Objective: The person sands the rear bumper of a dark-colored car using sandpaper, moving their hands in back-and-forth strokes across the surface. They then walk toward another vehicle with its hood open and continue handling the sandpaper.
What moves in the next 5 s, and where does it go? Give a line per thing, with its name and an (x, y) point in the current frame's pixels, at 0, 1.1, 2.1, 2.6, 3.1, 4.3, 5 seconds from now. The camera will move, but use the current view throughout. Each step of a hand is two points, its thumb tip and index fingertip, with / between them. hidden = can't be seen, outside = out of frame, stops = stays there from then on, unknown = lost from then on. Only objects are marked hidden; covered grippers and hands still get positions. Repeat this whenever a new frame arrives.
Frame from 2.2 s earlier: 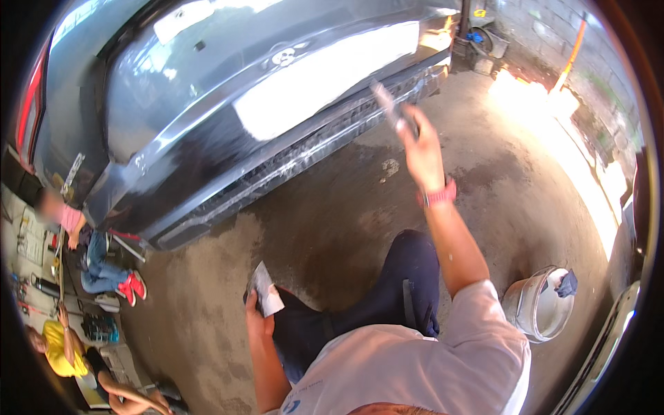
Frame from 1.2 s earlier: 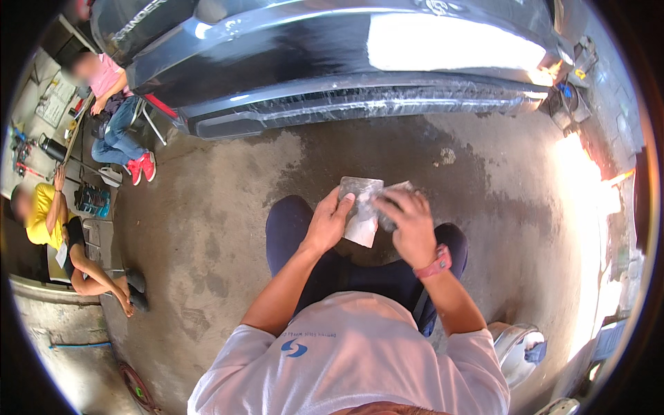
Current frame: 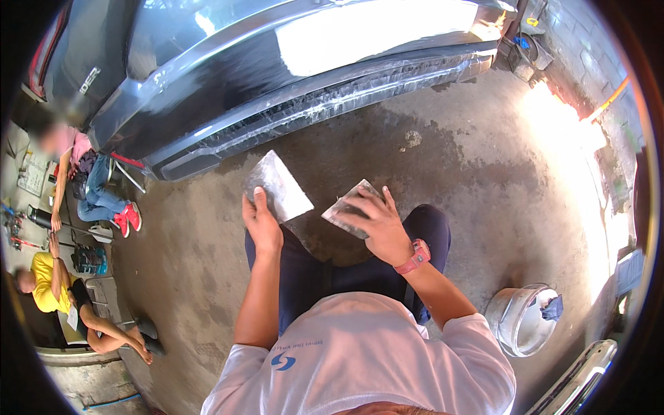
metal putty spreader: (278, 187) (310, 221) (250, 191) (206, 94) (183, 153) (290, 228) (291, 229)
metal putty spreader: (354, 210) (357, 187) (295, 211) (331, 179) (184, 102) (179, 83) (180, 82)
left hand: (258, 184)/(266, 178) (294, 217)/(281, 217) (241, 191)/(241, 188) (193, 102)/(197, 87) (173, 146)/(176, 115) (277, 216)/(290, 214) (277, 216)/(289, 216)
right hand: (370, 224)/(338, 211) (370, 206)/(346, 193) (312, 223)/(279, 219) (330, 190)/(344, 166) (204, 120)/(168, 91) (206, 88)/(164, 81) (205, 89)/(162, 80)

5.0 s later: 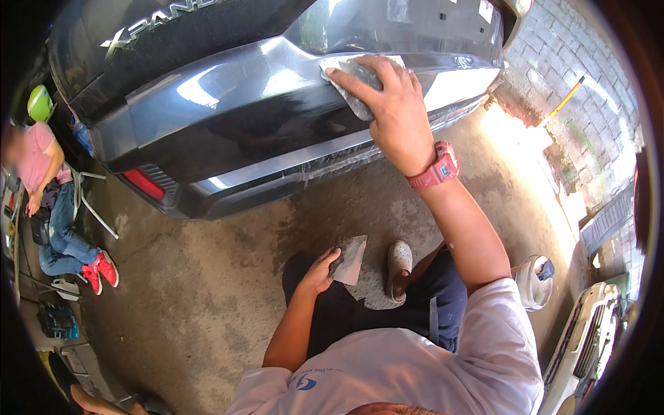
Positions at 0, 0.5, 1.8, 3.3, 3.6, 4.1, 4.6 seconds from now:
metal putty spreader: (349, 259) (348, 259) (322, 230) (348, 256) stops
metal putty spreader: (361, 83) (359, 84) (406, 152) (366, 103) (368, 77) (370, 77) (383, 90)
left hand: (337, 249)/(338, 249) (337, 247)/(337, 247) (305, 227)/(308, 217) (338, 248)/(340, 243) stops
right hand: (393, 104)/(335, 69) (387, 107)/(332, 72) (423, 175)/(379, 140) (392, 124)/(333, 93) (388, 100)/(340, 66) (393, 102)/(344, 64) (397, 112)/(349, 76)

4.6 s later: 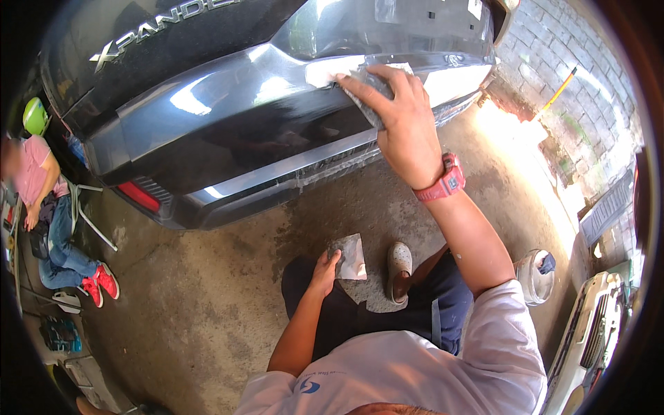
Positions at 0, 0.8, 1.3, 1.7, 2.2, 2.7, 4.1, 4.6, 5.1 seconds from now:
metal putty spreader: (348, 257) (347, 258) (345, 258) (344, 259) (346, 260) (353, 259) (291, 266) (305, 266) (303, 266)
metal putty spreader: (373, 92) (359, 79) (351, 112) (411, 99) (379, 93) (395, 240) (393, 203) (348, 113) (346, 110)
left hand: (338, 250)/(340, 245) (339, 251)/(339, 246) (337, 251)/(338, 246) (335, 252)/(336, 248) (337, 252)/(339, 248) (341, 251)/(339, 246) (276, 263)/(276, 260) (292, 263)/(293, 258) (291, 264)/(293, 258)
right hand: (389, 114)/(339, 80) (385, 100)/(335, 65) (366, 136)/(321, 106) (424, 122)/(398, 78) (405, 108)/(369, 72) (399, 256)/(382, 237) (424, 188)/(391, 182) (318, 140)/(319, 112) (319, 139)/(319, 110)

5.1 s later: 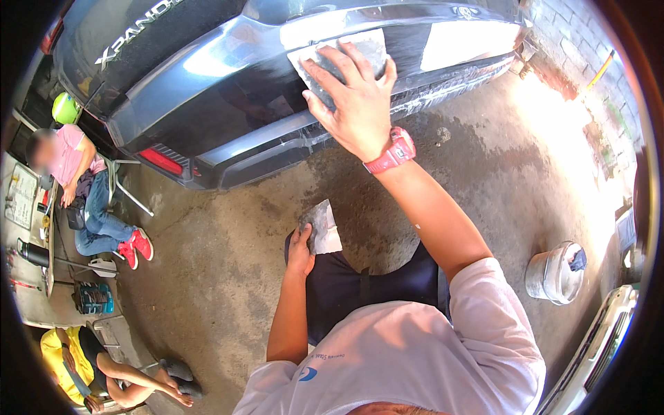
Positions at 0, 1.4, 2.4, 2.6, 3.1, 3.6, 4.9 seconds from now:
metal putty spreader: (321, 227) (319, 227) (321, 226) (321, 226) (311, 204) (306, 198) (314, 228)
metal putty spreader: (337, 66) (346, 77) (350, 66) (326, 88) (343, 219) (351, 215) (331, 74)
left hand: (307, 224)/(311, 219) (305, 224)/(307, 219) (308, 223)/(310, 218) (308, 221)/(311, 216) (292, 204)/(293, 195) (290, 208)/(286, 197) (298, 224)/(301, 219)
right hand: (313, 96)/(308, 68) (320, 102)/(315, 76) (315, 74)/(337, 45) (290, 104)/(298, 72) (354, 236)/(338, 214) (350, 247)/(333, 230) (308, 102)/(298, 75)

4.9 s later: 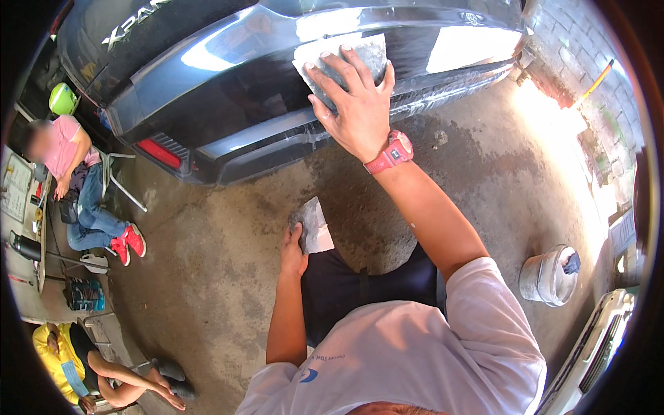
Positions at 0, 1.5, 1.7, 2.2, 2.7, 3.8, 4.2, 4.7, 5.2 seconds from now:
metal putty spreader: (341, 71) (357, 78) (356, 61) (362, 80) (367, 56) (331, 79) (355, 77) (344, 36) (394, 54)
right hand: (316, 97)/(309, 69) (328, 104)/(323, 75) (328, 88)/(326, 59) (338, 103)/(336, 77) (335, 81)/(343, 50) (291, 91)/(313, 58) (328, 107)/(318, 80) (343, 85)/(311, 67) (381, 86)/(365, 62)

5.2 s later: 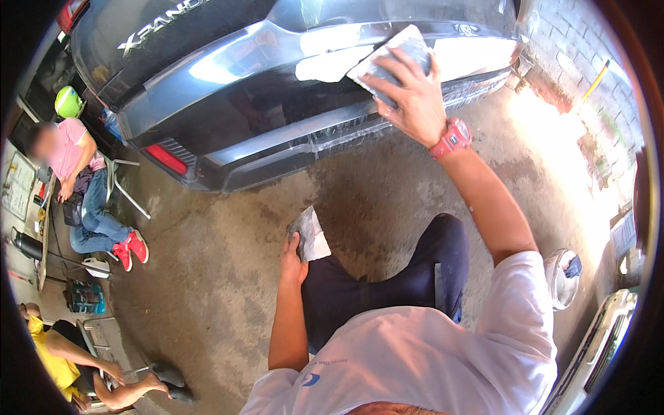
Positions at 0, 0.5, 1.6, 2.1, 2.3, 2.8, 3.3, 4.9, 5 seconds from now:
metal putty spreader: (309, 234) (308, 236) (310, 210) (303, 227) (312, 235) (312, 234) (312, 234) (309, 238) (309, 238)
metal putty spreader: (392, 66) (355, 73) (382, 208) (374, 151) (367, 102) (357, 89) (346, 84) (367, 92) (372, 91)
left hand: (295, 232)/(295, 227) (293, 232)/(295, 228) (294, 212)/(294, 204) (286, 227)/(285, 224) (300, 231)/(300, 227) (298, 231)/(299, 226) (297, 231)/(297, 227) (295, 235)/(295, 231) (295, 236)/(294, 233)
right hand: (380, 97)/(364, 74) (333, 76)/(356, 50) (378, 234)/(363, 218) (361, 181)/(351, 159) (344, 128)/(340, 101) (332, 110)/(325, 85) (323, 109)/(314, 83) (343, 113)/(339, 88) (345, 111)/(343, 85)

